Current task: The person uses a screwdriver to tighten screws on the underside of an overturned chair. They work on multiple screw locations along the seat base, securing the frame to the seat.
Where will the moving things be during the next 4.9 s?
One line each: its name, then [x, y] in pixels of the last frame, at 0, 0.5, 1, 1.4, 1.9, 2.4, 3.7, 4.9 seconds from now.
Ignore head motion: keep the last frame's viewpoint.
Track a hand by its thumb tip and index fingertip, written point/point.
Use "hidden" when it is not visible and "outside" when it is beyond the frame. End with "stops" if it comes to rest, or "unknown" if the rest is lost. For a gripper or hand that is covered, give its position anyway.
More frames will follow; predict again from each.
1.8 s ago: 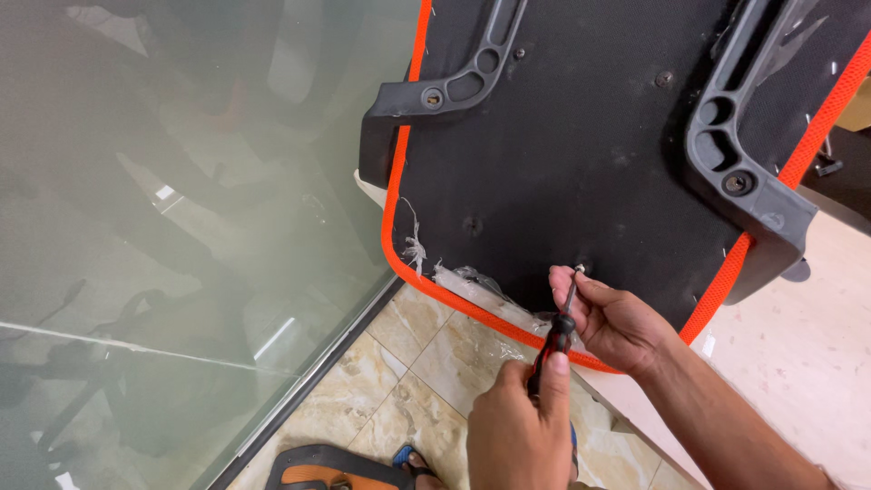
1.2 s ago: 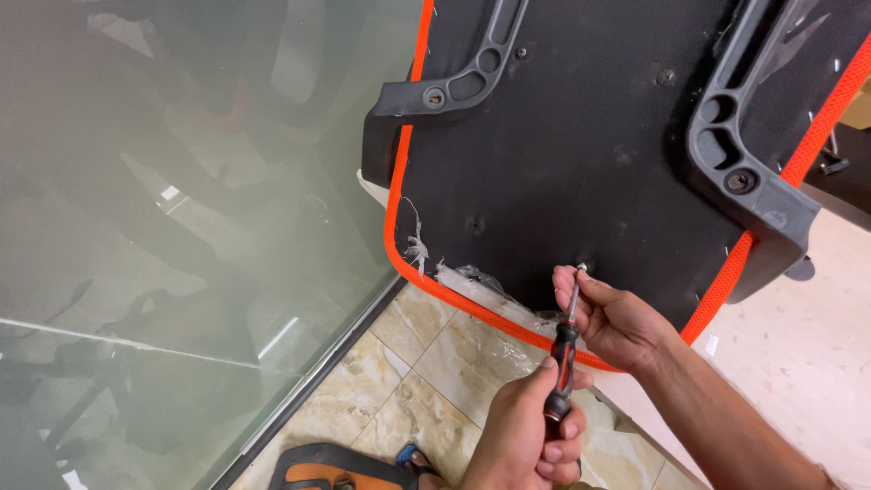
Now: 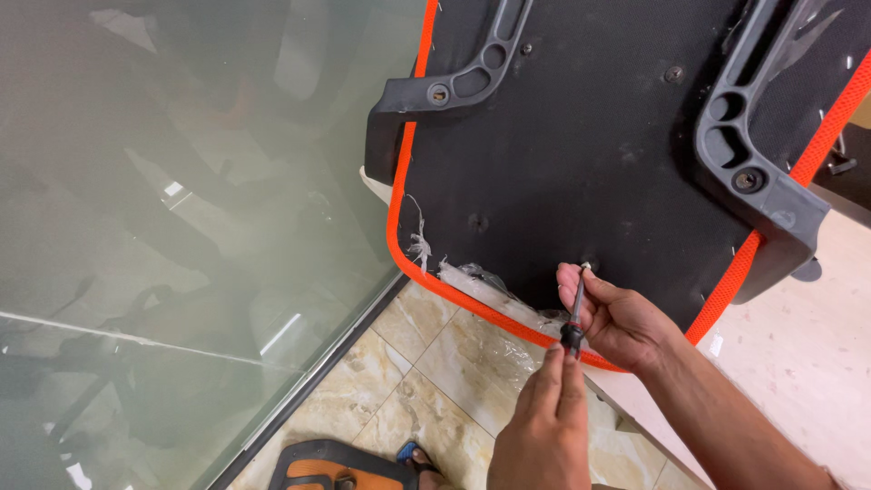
left hand: [577, 410]/[565, 352] [567, 384]/[554, 336] [585, 413]/[568, 338] [573, 371]/[555, 335] [585, 369]/[564, 347] [588, 364]/[601, 379] [578, 370]/[582, 380] [575, 372]/[581, 376]

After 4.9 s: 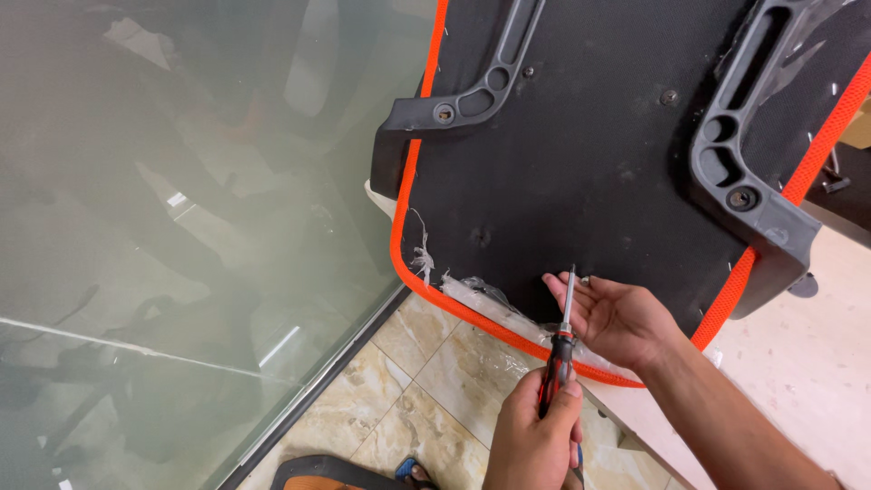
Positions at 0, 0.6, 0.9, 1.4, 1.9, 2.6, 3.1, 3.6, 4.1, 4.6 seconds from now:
red and black screwdriver: [559, 357] [562, 355] [569, 357] [577, 352] [562, 329] [567, 277] [561, 275] [564, 306] [569, 311] [563, 315]
left hand: [578, 382]/[584, 386] [581, 384]/[585, 391] [587, 386]/[589, 389] [593, 381]/[597, 383] [568, 365]/[571, 356] [578, 319]/[576, 312] [552, 307]/[557, 306] [536, 316]/[549, 339] [544, 324]/[560, 341] [541, 329]/[552, 344]
right hand: [595, 274]/[571, 274] [600, 272]/[577, 274] [590, 265]/[576, 275] [589, 281]/[573, 283] [600, 281]/[571, 276] [592, 284]/[557, 285] [605, 294]/[564, 274] [582, 294]/[564, 292] [595, 303]/[570, 299] [594, 299]/[569, 297]

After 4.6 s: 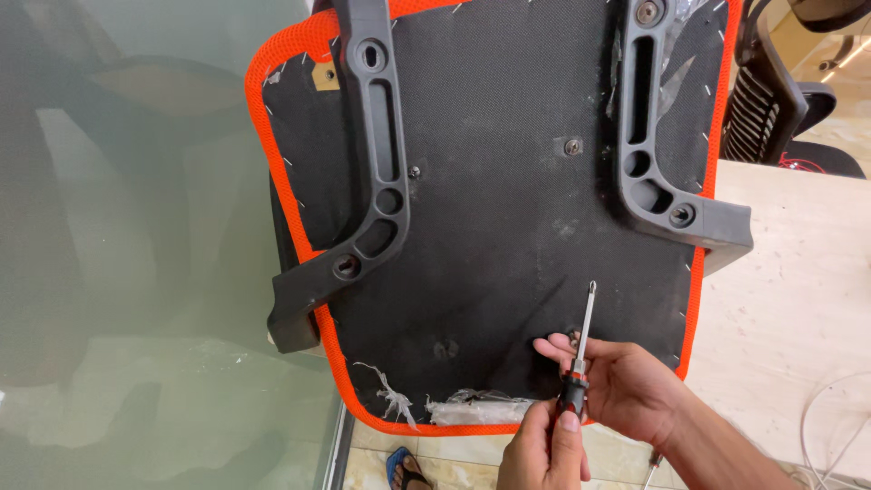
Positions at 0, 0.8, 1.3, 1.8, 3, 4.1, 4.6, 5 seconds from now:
red and black screwdriver: [576, 380] [570, 348] [591, 422] [603, 431] [606, 436] [604, 439] [603, 438] [595, 438]
left hand: [571, 413]/[580, 410] [582, 368]/[597, 376] [606, 437]/[614, 462] [627, 467]/[614, 472] [629, 484]/[612, 480] [639, 468]/[611, 489] [611, 442]/[633, 457] [618, 445]/[615, 466]

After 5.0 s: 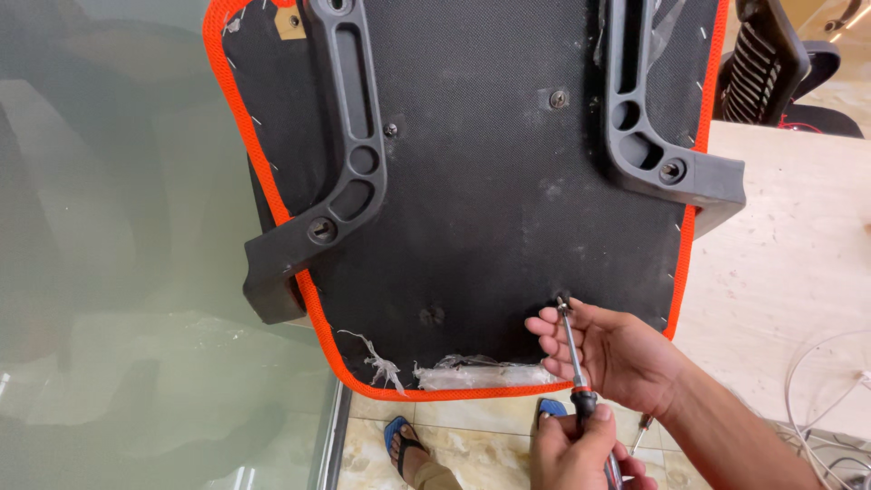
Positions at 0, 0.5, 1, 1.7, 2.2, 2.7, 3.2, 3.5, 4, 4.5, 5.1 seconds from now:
red and black screwdriver: [584, 399] [593, 398] [589, 398] [589, 400] [575, 411] [598, 405] [608, 409] stops
left hand: [606, 405]/[603, 425] [615, 427]/[625, 444] unknown
right hand: [573, 303]/[547, 317] [581, 348]/[566, 361] [577, 341]/[563, 354] [576, 332]/[562, 344] [573, 330]/[554, 339] [600, 364]/[571, 369] [658, 458]/outside [649, 450]/[625, 465] [658, 448]/[618, 470] [663, 462]/[615, 459] [663, 456]/[609, 438]

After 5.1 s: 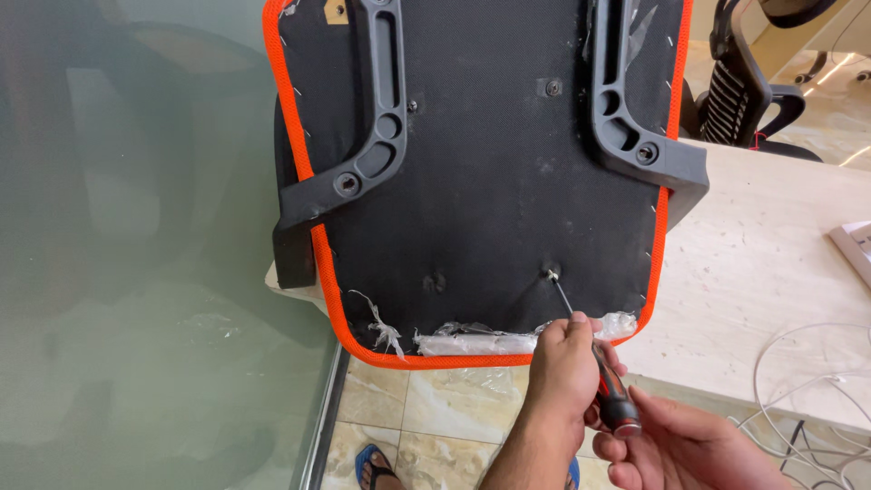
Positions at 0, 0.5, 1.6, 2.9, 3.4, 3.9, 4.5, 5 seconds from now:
red and black screwdriver: [591, 351] [589, 352] [586, 370] [581, 357] stops
left hand: [575, 314]/[600, 329] [571, 313]/[595, 325] [558, 298]/[584, 305] [551, 275]/[579, 287] [550, 271]/[578, 284] [549, 271]/[578, 285] [550, 271]/[576, 284] [561, 262]/[568, 292]
right hand: [639, 391]/[593, 384] [638, 390]/[595, 409] [622, 399]/[578, 416] [616, 391]/[567, 405] [610, 387]/[575, 406] [610, 384]/[568, 394] [602, 396]/[576, 409] [576, 388]/[569, 392]

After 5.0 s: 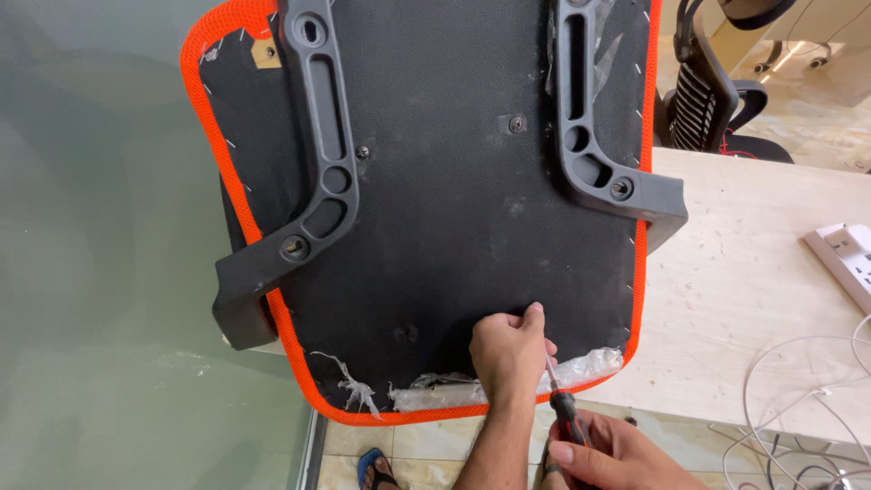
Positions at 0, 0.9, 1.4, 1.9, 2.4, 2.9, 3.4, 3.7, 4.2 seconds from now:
red and black screwdriver: [562, 404] [599, 419] [609, 345] [597, 329] [587, 322] stops
left hand: [534, 305]/[544, 338] [526, 304]/[548, 329] [533, 311]/[537, 343] [546, 315]/[534, 336] [537, 305]/[538, 346] [545, 304]/[535, 343] [542, 314]/[527, 341] [543, 319]/[520, 338] [538, 308]/[537, 344]
right hand: [557, 447]/[550, 446] [612, 472]/[600, 462] [576, 354]/[567, 361] [569, 334]/[554, 339] [564, 324]/[546, 340] [566, 324]/[540, 334] [561, 317]/[557, 347] [561, 315]/[563, 348] [559, 314]/[554, 346]

